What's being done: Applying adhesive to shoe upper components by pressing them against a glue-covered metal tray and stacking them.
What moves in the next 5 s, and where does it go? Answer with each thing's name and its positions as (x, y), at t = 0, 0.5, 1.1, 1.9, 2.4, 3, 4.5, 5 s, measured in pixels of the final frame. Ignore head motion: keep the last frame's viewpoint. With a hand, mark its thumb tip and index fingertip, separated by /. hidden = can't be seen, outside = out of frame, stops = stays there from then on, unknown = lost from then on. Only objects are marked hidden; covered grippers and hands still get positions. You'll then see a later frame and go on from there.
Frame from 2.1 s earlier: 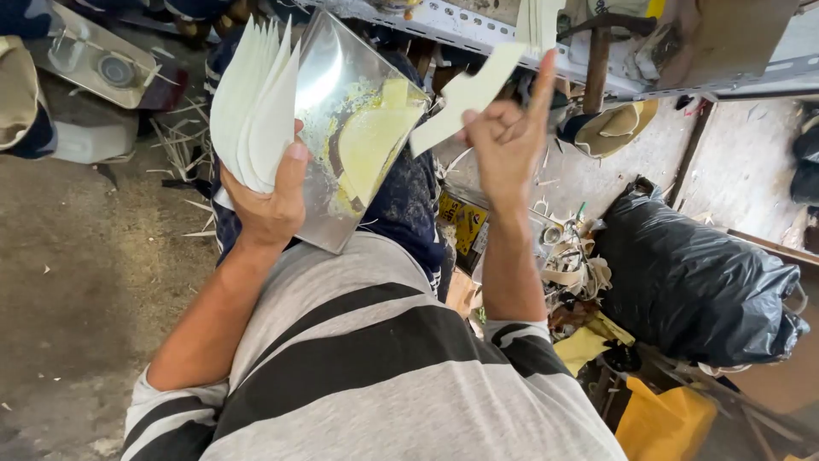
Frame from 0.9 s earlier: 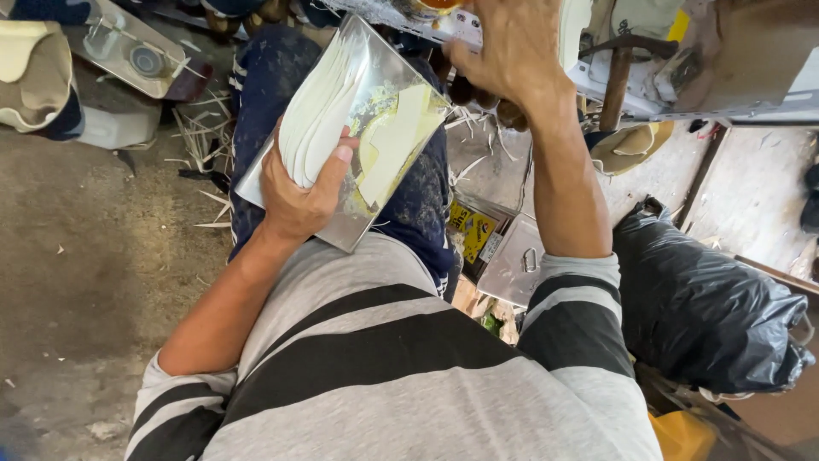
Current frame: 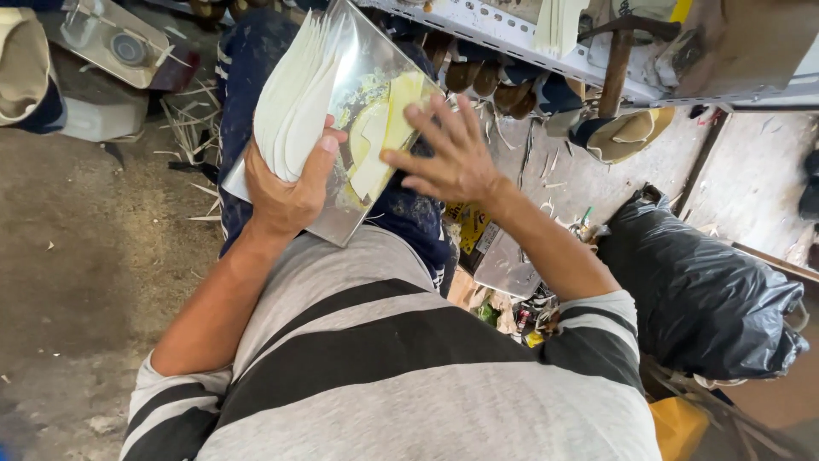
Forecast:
stack of white half-moon shoe pieces: (294, 100) (271, 104) (270, 109) (264, 102) (267, 100) (265, 101) (260, 102) (286, 102)
left hand: (332, 142)/(320, 124) (316, 137)/(314, 117) (316, 140)/(309, 115) (310, 133)/(303, 108) (311, 132)/(308, 110) (311, 133)/(300, 104) (309, 135)/(301, 107) (329, 142)/(312, 119)
right hand: (399, 181)/(375, 155) (370, 186)/(374, 118) (375, 253)/(355, 202) (372, 171)/(372, 105) (372, 233)/(349, 188) (377, 182)/(369, 120) (411, 125)/(453, 55) unknown

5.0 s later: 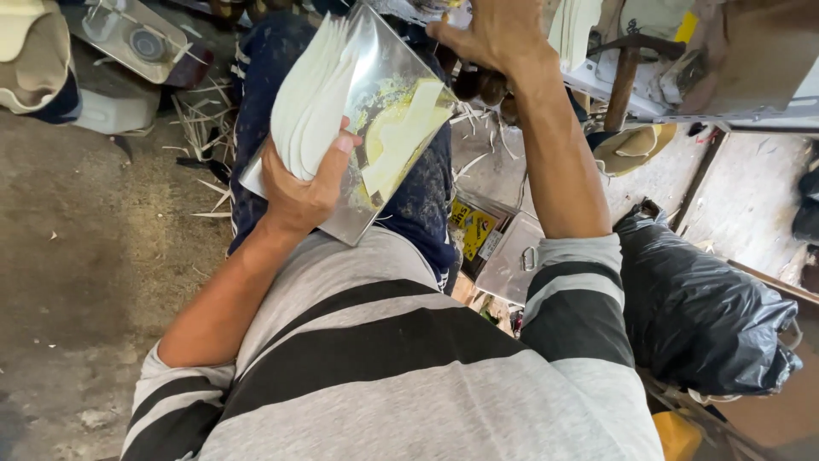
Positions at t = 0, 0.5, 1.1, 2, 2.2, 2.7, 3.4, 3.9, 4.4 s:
stack of white half-moon shoe pieces: (311, 100) (366, 122) (391, 131) (324, 123) (274, 113) (326, 108) (274, 98) (336, 115) (392, 129)
left hand: (350, 140)/(334, 118) (376, 158)/(350, 97) (388, 164)/(378, 99) (347, 163)/(308, 117) (325, 155)/(319, 132) (304, 132)/(340, 99) (309, 124)/(324, 105) (358, 156)/(322, 98) (389, 168)/(374, 98)

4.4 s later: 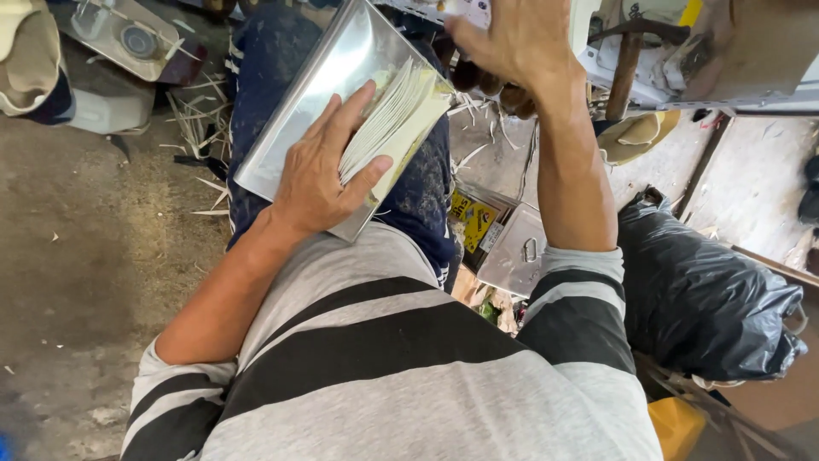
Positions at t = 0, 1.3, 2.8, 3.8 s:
stack of white half-moon shoe pieces: (388, 122) (344, 108) (272, 105) (271, 106)
white half-moon shoe piece: (412, 138) (412, 138) (412, 138) (426, 118)
left hand: (386, 161)/(368, 89) (369, 139)/(324, 76) (313, 145)/(295, 112) (313, 144)/(293, 109)
right hand: (456, 40)/(478, 19) (423, 169)/(428, 119) (363, 191)/(358, 129) (464, 125)/(470, 133)

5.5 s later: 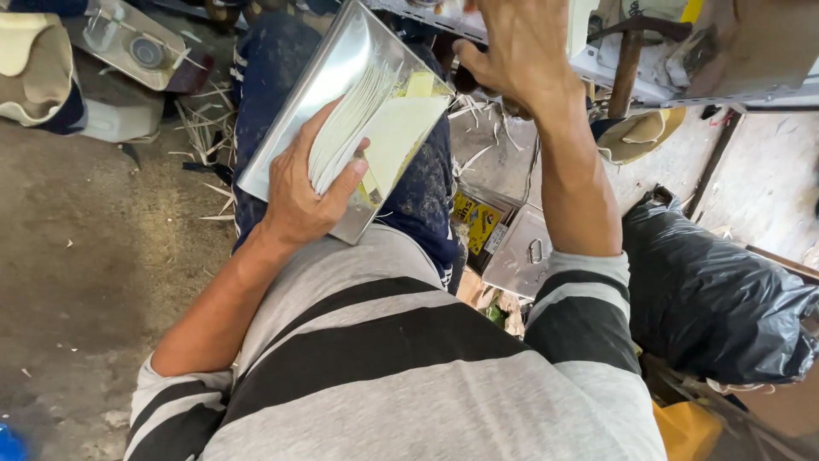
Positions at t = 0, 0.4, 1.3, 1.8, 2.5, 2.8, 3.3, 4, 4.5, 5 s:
stack of white half-moon shoe pieces: (351, 123) (378, 121) (332, 122) (322, 172) (269, 84) (273, 86) (271, 87) (270, 73) (270, 76) (259, 80)
left hand: (362, 163)/(339, 100) (383, 157)/(363, 93) (354, 158)/(306, 96) (333, 211)/(288, 148) (315, 125)/(302, 94) (319, 124)/(302, 91) (318, 120)/(309, 93) (316, 117)/(302, 88) (317, 119)/(306, 93) (310, 124)/(299, 95)

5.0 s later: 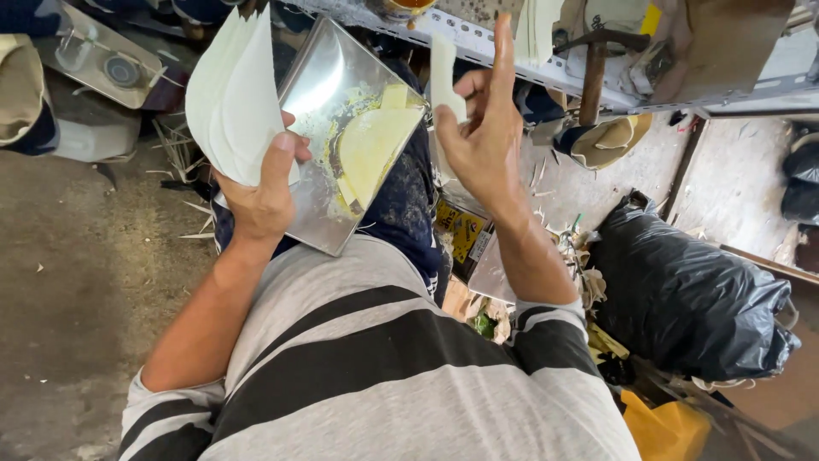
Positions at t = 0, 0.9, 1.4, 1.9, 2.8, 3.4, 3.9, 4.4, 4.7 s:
stack of white half-moon shoe pieces: (235, 97) (261, 109) (290, 118) (317, 130) (333, 135) (240, 119) stops
notched white fabric strip: (444, 79) (372, 151) stops
left hand: (288, 138)/(276, 111) (302, 146)/(300, 126) (328, 157)/(321, 138) (340, 165)/(335, 139) (350, 168)/(320, 103) (292, 143)/(297, 125) (290, 144)/(295, 127) (291, 141)/(293, 123) (290, 141)/(290, 120)
right hand: (451, 108)/(509, 30) (372, 127)/(450, 51) (402, 41)/outside (437, 65)/(453, 41) (384, 225)/(371, 194) (351, 217)/(352, 160) (386, 199)/(375, 154) (361, 219)/(344, 175) (353, 239)/(345, 185)

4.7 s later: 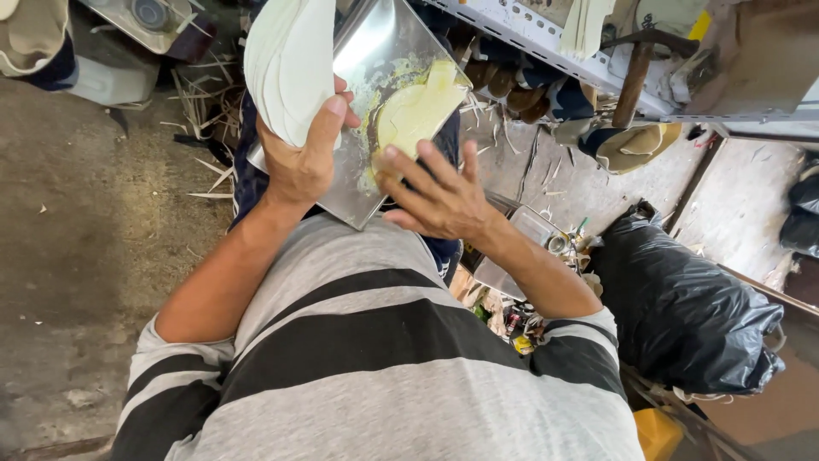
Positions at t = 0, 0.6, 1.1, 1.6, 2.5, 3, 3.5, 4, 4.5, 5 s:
stack of white half-moon shoe pieces: (290, 72) (291, 68) (288, 68) (290, 67) (310, 59) (313, 58) (354, 76) (402, 102) (329, 64) (309, 75)
notched white fabric strip: (421, 115) (421, 115) (472, 114) (415, 131) (418, 117) stops
left hand: (339, 101)/(339, 79) (343, 100)/(344, 82) (337, 100)/(338, 81) (340, 101)/(340, 79) (352, 100)/(353, 85) (354, 102)/(355, 89) (380, 124)/(349, 69) (401, 142)/(392, 73) (369, 112)/(366, 91) (354, 112)/(347, 79)
right hand: (379, 213)/(380, 156) (402, 156)/(398, 117) (483, 120)/(487, 124) (437, 128)/(440, 135) (431, 97)/(514, 12) unknown

